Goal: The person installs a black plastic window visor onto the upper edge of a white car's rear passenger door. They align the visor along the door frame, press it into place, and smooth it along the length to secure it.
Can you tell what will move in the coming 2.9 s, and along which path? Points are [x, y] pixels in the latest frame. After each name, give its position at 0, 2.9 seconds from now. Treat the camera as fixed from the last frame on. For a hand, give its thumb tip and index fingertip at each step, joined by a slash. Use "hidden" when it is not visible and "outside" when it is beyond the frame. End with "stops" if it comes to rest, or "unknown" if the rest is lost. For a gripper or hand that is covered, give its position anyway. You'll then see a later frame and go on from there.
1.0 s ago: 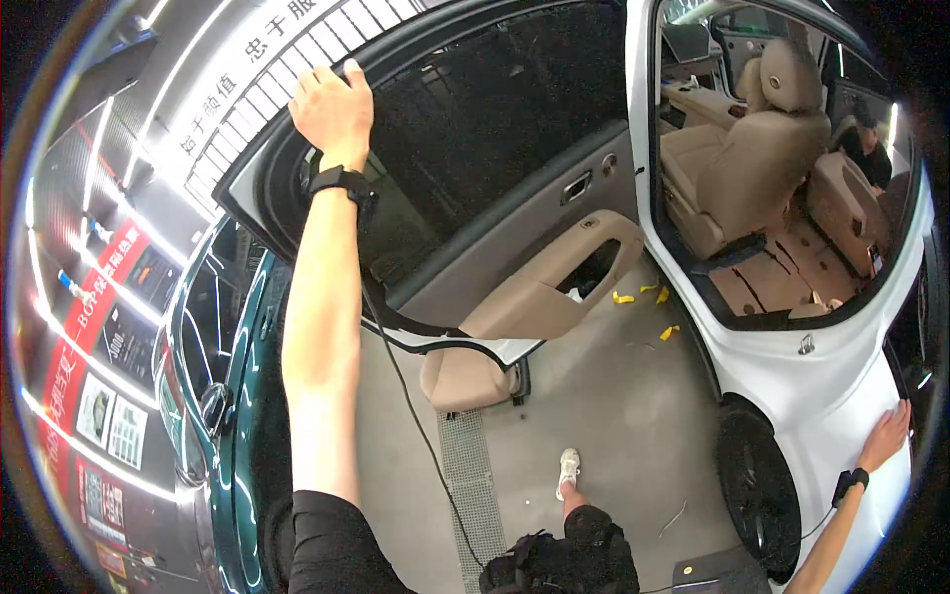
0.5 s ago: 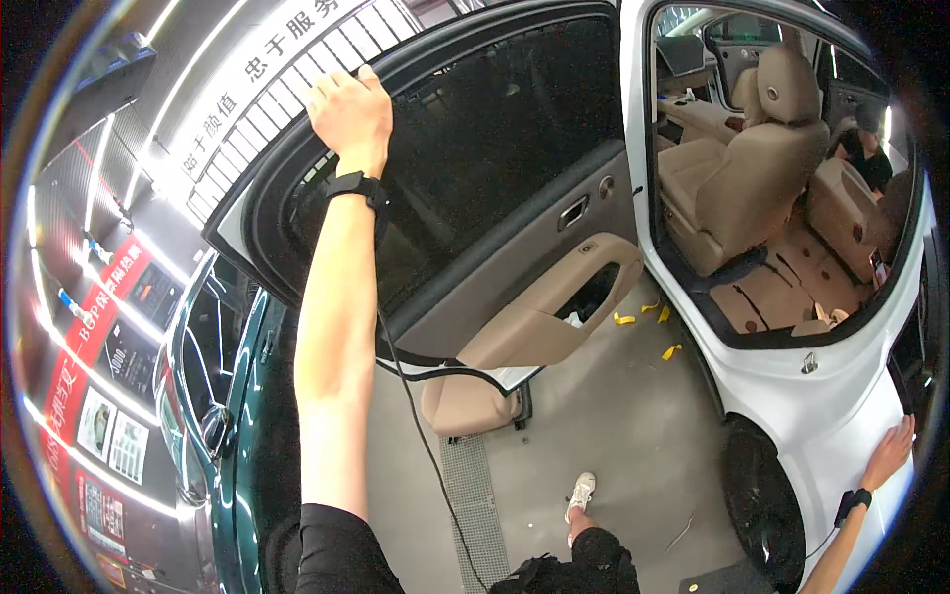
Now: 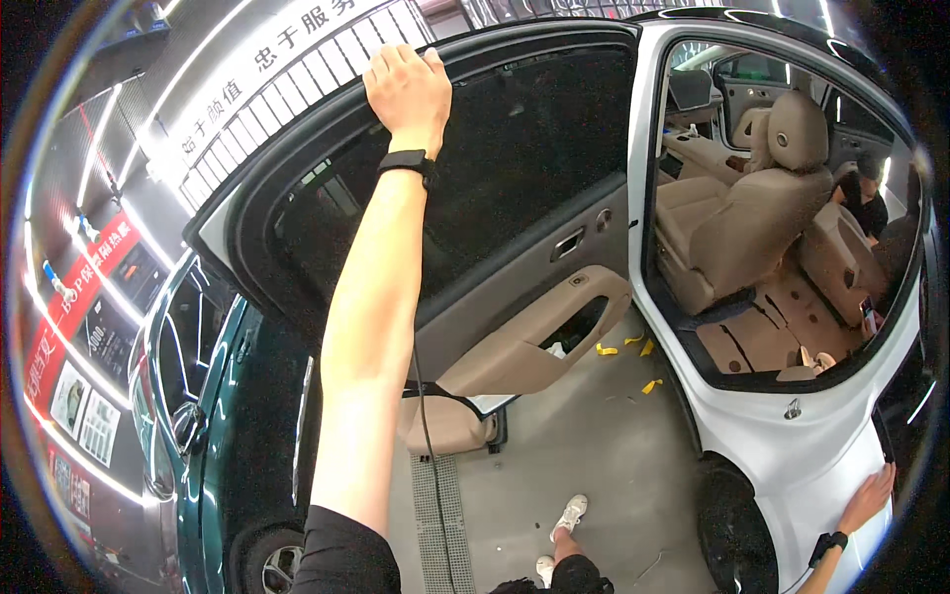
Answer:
white rear car door with tinted window: [468, 252] [464, 230]
left hand: [435, 49]/[408, 56] [619, 35]/[598, 25]
right hand: [880, 474]/[892, 463] [882, 483]/[886, 481]

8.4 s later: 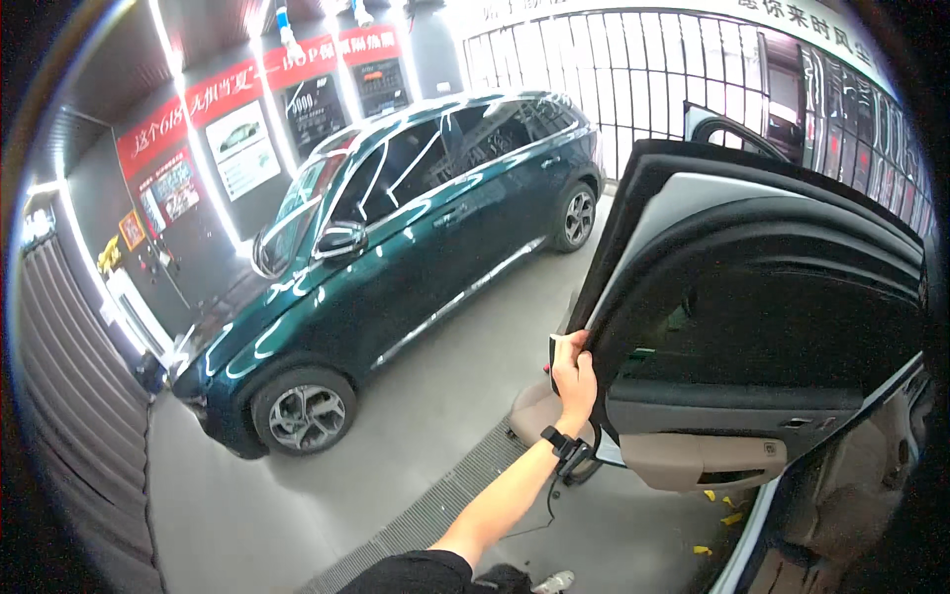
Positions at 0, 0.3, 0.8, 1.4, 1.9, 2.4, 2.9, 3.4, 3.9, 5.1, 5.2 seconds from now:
white rear car door with tinted window: [735, 364] [733, 358] [702, 381] [668, 354] [665, 355] [666, 357] [656, 353] [646, 351] stops
left hand: [583, 353]/[585, 335] [578, 386]/[576, 363] [594, 431]/[597, 406] [584, 408]/[591, 383] [590, 417]/[611, 390] [591, 415]/[611, 390] [611, 381]/[614, 403] [612, 384]/[606, 395] [610, 380]/[600, 394] stops
right hand: outside [656, 514]/[658, 510] [648, 428]/[661, 428] [620, 387]/[625, 398] [614, 371]/[619, 380] [610, 376]/[610, 398] [614, 380]/[611, 402] stops

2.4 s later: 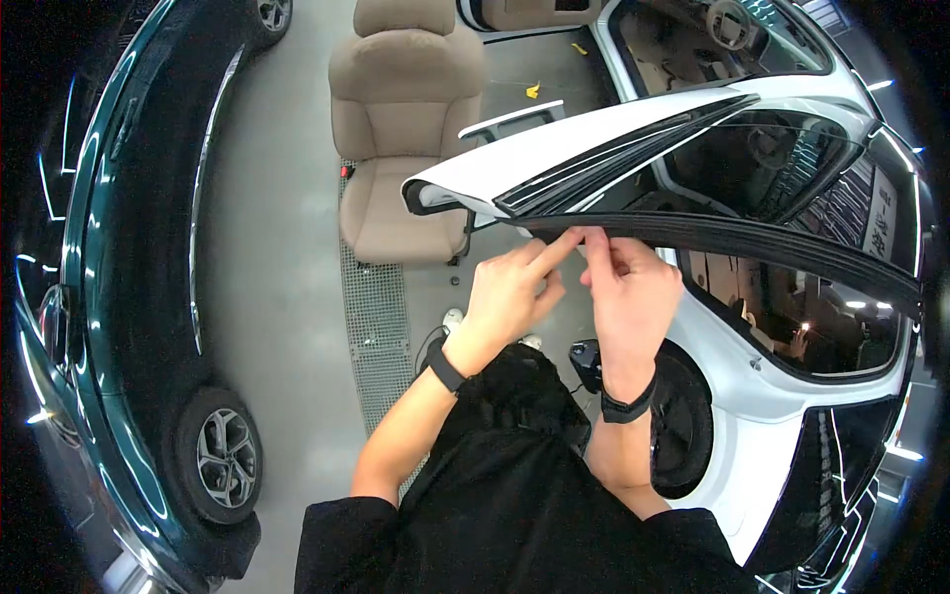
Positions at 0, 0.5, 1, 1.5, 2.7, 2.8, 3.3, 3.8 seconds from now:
white rear car door with tinted window: [653, 171] [641, 171] [629, 174] [620, 174] [615, 168] [612, 169] [604, 172] [606, 175]
left hand: [552, 275]/[570, 232] [571, 225]/[594, 257] [579, 231]/[580, 253] [577, 229]/[580, 262] [583, 235]/[581, 274] [581, 234]/[580, 271] [589, 234]/[587, 276] [588, 254]/[588, 284]
right hand: [590, 233]/[597, 260] [595, 235]/[601, 265] [592, 231]/[606, 266] [598, 229]/[595, 270] [595, 235]/[598, 272] [591, 232]/[595, 273] [607, 236]/[602, 276] [609, 237]/[614, 279]

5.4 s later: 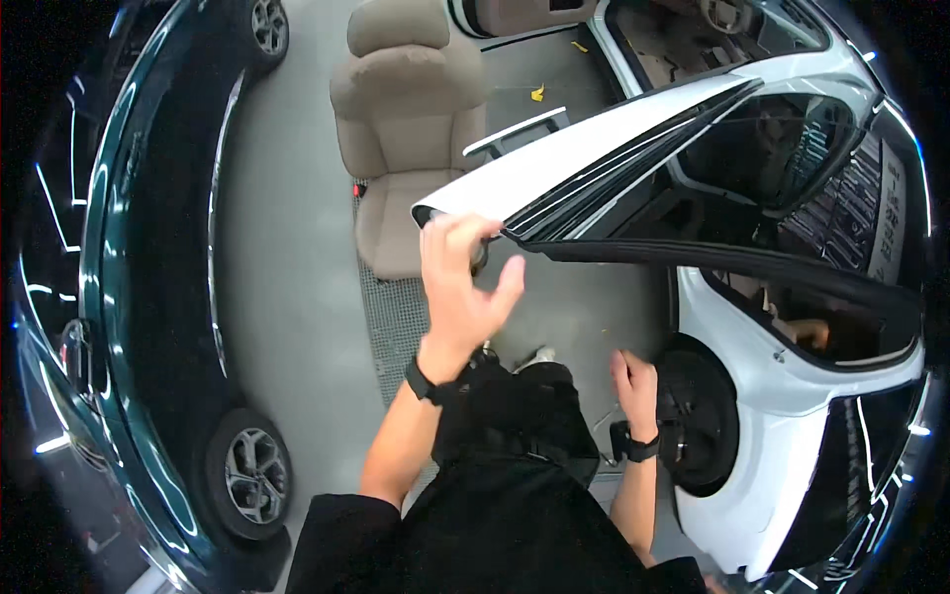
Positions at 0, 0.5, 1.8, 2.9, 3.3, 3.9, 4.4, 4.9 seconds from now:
white rear car door with tinted window: [653, 171] [670, 156] [686, 171] [603, 224] [575, 235] [566, 240] stops
left hand: [522, 270]/[506, 236] [498, 234]/[510, 194] [513, 236]/[530, 207] [485, 275]/[507, 240] [470, 284]/[494, 252] [461, 297]/[482, 257] [462, 306]/[483, 264] [466, 288]/[488, 258]
right hand: [616, 356]/[617, 372] [560, 454]/[549, 452] [513, 433]/[503, 433] [483, 296]/[510, 273] [453, 291]/[519, 296] [464, 329]/[513, 295] [444, 329]/[521, 310] [471, 310]/[519, 288]

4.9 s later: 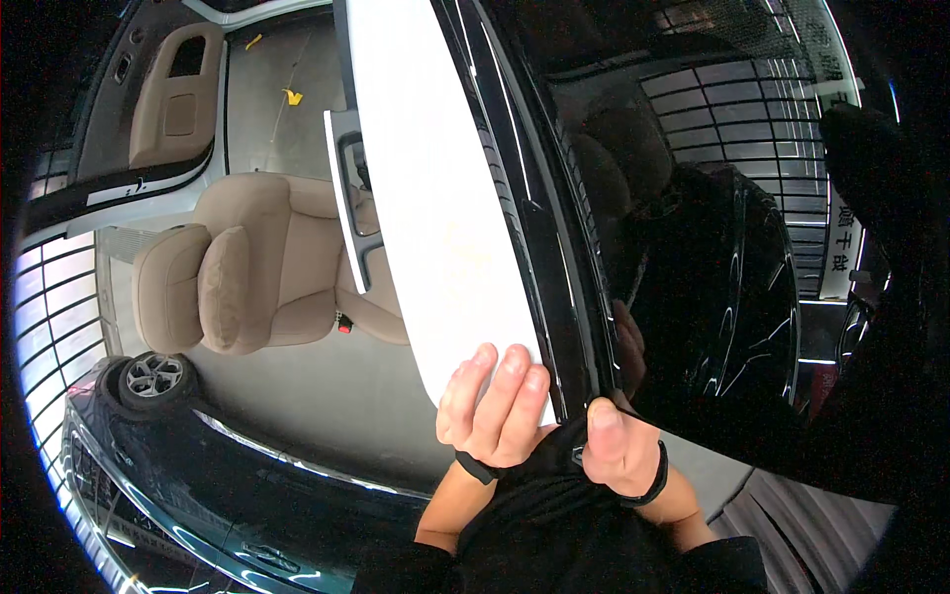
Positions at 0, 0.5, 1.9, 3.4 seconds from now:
white rear car door with tinted window: [546, 208] [552, 217] [545, 210] [519, 87]
left hand: [555, 390]/[537, 363] [548, 368]/[532, 346] [524, 353]/[528, 326] [536, 338]/[537, 303]
right hand: [587, 403]/[589, 329] [592, 388]/[665, 296] [563, 348]/[554, 362] [550, 325]/[537, 288]

